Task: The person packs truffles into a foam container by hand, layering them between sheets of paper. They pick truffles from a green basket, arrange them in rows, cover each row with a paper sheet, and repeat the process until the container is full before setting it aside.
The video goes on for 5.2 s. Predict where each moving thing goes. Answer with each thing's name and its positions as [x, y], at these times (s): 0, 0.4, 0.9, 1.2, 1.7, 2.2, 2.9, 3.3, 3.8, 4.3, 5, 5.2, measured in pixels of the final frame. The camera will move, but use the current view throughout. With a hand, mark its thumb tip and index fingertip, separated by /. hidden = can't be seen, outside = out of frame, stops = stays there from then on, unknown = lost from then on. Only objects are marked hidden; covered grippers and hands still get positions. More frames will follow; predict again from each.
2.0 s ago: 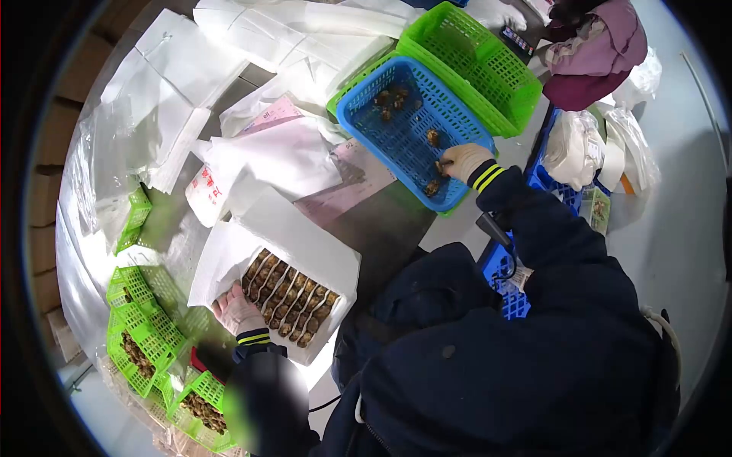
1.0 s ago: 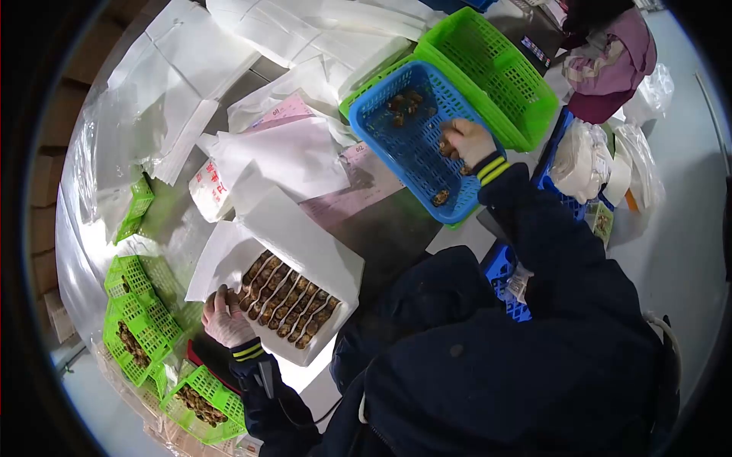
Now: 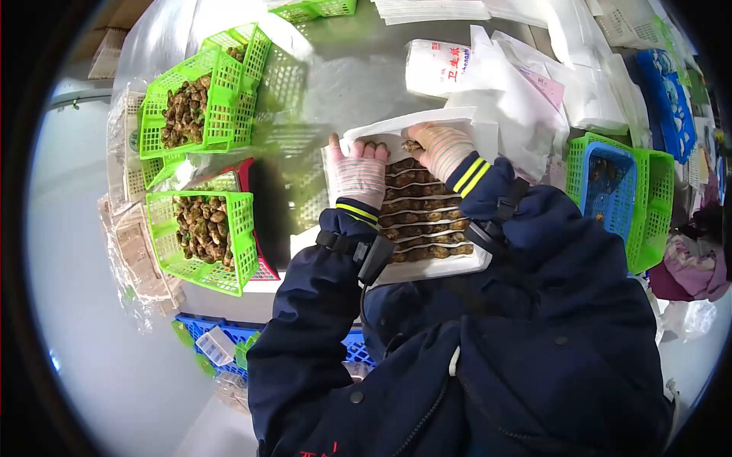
brown truffle: [412, 146] [408, 208] [381, 209] [380, 189] [385, 189] hidden hidden hidden hidden hidden hidden hidden
brown truffle: hidden hidden hidden hidden hidden [463, 159] [459, 163] [448, 160] [405, 145] [403, 152] stops
left hand: [374, 157]/[379, 148] [415, 204]/[415, 192] [385, 216]/[376, 197] [380, 186]/[375, 169] [385, 191]/[379, 172] [399, 180]/[393, 162] [394, 171]/[388, 162] [390, 174]/[388, 162] [389, 181]/[384, 168] [379, 188]/[388, 173] [387, 169]/[397, 150] [389, 173]/[398, 153]
right hand: [412, 147]/[412, 138] [423, 201]/[414, 185] [415, 170]/[422, 164] [410, 169]/[422, 161] [398, 167]/[407, 159] [471, 159]/[472, 151] [467, 164]/[469, 156] [458, 159]/[458, 146] [417, 148]/[420, 137] [414, 156]/[416, 144] [502, 182]/[499, 170] [616, 220]/[617, 217]

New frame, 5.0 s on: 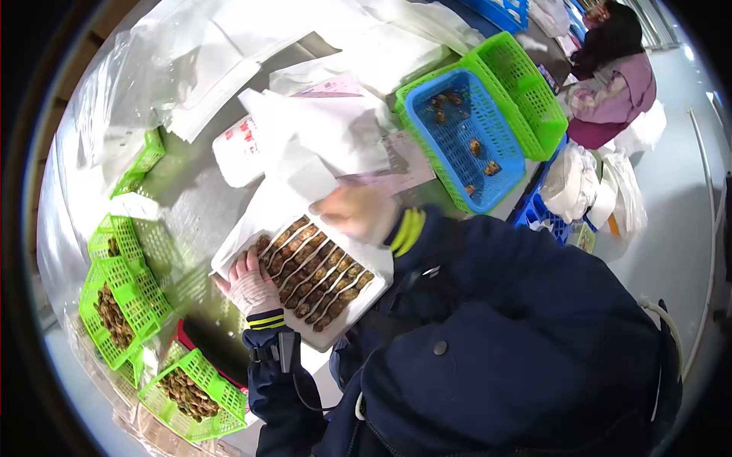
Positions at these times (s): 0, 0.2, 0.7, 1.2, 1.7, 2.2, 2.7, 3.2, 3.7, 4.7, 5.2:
white paper liner sheet: [274, 211] [274, 211] [274, 211] [274, 211] [274, 211] [274, 211] [256, 219] [261, 232] [261, 221] [245, 234] [245, 234]
brown truffle: [476, 147] [476, 147] [415, 209] [288, 247] [273, 228] hidden hidden hidden [277, 227] stops
left hand: [258, 267]/[251, 249] [260, 270]/[251, 253] [415, 224]/[403, 204] [293, 249]/[278, 242] [272, 243]/[268, 227] [274, 246]/[267, 231] [268, 251]/[259, 237] [225, 264]/[207, 253] [241, 260]/[214, 251] [239, 297]/[222, 289] [254, 312]/[242, 305]
right hand: [326, 220]/[320, 209] [487, 136]/[489, 130] [431, 210]/[422, 191] [435, 113]/[447, 109] [326, 187]/[316, 170] [290, 209]/[291, 207] [285, 214]/[276, 209] [293, 215]/[284, 205] [286, 209]/[285, 199] [275, 235]/[277, 220] [277, 235]/[279, 218]

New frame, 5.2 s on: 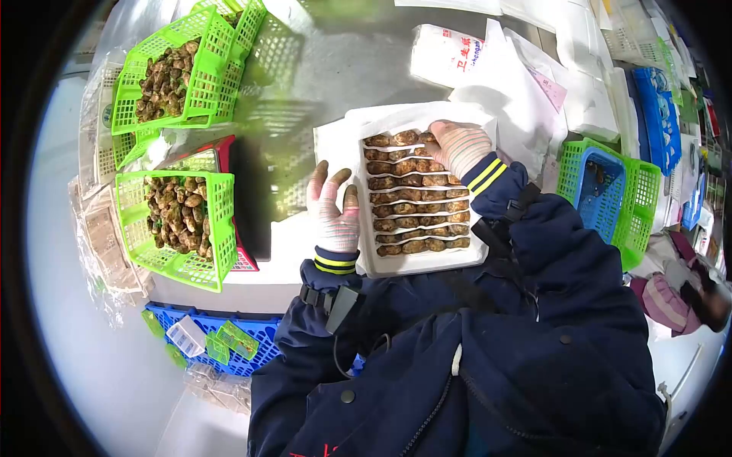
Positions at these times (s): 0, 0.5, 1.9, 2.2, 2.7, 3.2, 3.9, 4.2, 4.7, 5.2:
brown truffle: [429, 138] [462, 149] [293, 355] [250, 372] [194, 337] [111, 280] [161, 307] [205, 329] [240, 351] [236, 350]
small brown truffle: hidden hidden hidden hidden [148, 111] [148, 111] [105, 127] [91, 287] [193, 345] [196, 349]
left hand: [350, 191]/[348, 174] [395, 218]/[403, 206] [294, 362]/[293, 351] [245, 376]/[246, 371] [188, 339]/[189, 334] [103, 281]/[109, 277] [154, 307]/[158, 304] [199, 331]/[203, 328] [235, 352]/[235, 351] [231, 352]/[233, 352]
right hand: [429, 145]/[440, 134] [477, 153]/[451, 144] [304, 372]/[284, 360] [205, 320]/[198, 300] [110, 200]/[114, 183] [90, 159]/[94, 152] [103, 131]/[108, 124] [85, 297]/[90, 266] [187, 349]/[195, 339] [193, 355]/[196, 342]

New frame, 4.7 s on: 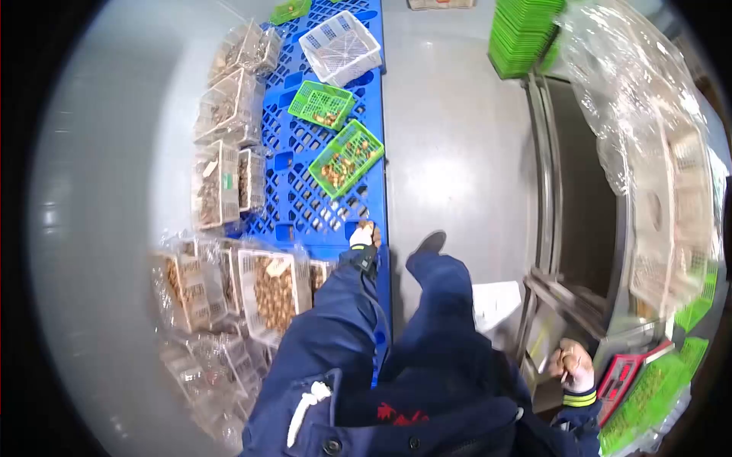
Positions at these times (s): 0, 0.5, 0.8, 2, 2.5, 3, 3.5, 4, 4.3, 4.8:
small brown truffle: [564, 361] [527, 316] [535, 400] outside outside outside outside outside stops
left hand: [369, 222]/[372, 223] [366, 210]/[366, 213] [440, 244]/[443, 243] outside outside outside outside outside outside outside
right hand: [572, 361]/[560, 351] [527, 319]/[528, 304] [527, 408]/[529, 384] outside outside outside outside outside stops

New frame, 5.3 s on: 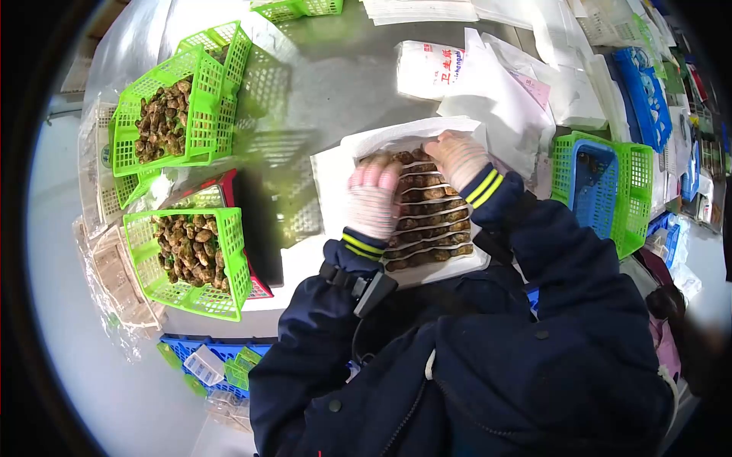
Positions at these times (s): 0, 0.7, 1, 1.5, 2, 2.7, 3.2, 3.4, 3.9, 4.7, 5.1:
left hand: [397, 188]/[399, 163] [360, 155]/[342, 129] [368, 165]/[354, 134] [377, 157]/[344, 135] [382, 189]/[384, 165] [380, 167]/[382, 153] [382, 161]/[382, 156] [379, 162]/[382, 153] [373, 239]/[373, 214] [396, 243]/[386, 217] [396, 247]/[382, 218]
right hand: [437, 161]/[437, 153] [461, 163]/[457, 143] [449, 152]/[456, 132] [474, 160]/[475, 139] [439, 163]/[436, 150] [436, 155]/[436, 150] [426, 160]/[425, 153] [427, 159]/[428, 150] [455, 183]/[456, 175] [424, 218]/[425, 212] [408, 214]/[409, 208]

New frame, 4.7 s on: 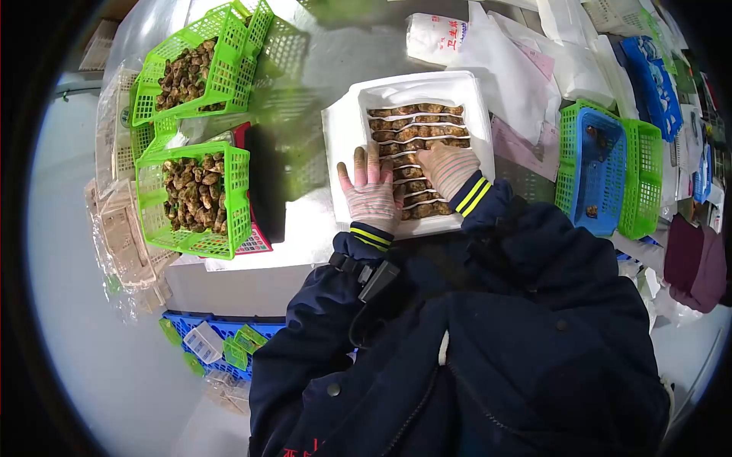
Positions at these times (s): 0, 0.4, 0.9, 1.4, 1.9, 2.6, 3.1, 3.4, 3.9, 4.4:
brown truffle: hidden hidden hidden hidden hidden hidden [437, 156] [426, 157] [415, 170] [426, 161]
left hand: [399, 189]/[389, 162] [399, 195]/[386, 163] [396, 196]/[387, 162] [393, 193]/[388, 163] [392, 150]/[388, 127] [386, 155]/[393, 139] [395, 179]/[402, 157] [399, 188]/[402, 171] [417, 183]/[408, 167] [382, 186]/[382, 162]
right hand: [427, 166]/[429, 161] [412, 162]/[414, 158] [411, 161]/[412, 158] [408, 160]/[410, 158] [415, 157]/[416, 156] [437, 150]/[435, 143] [454, 148]/[453, 144] [433, 161]/[434, 159] [418, 164]/[419, 161] [418, 164]/[435, 159]

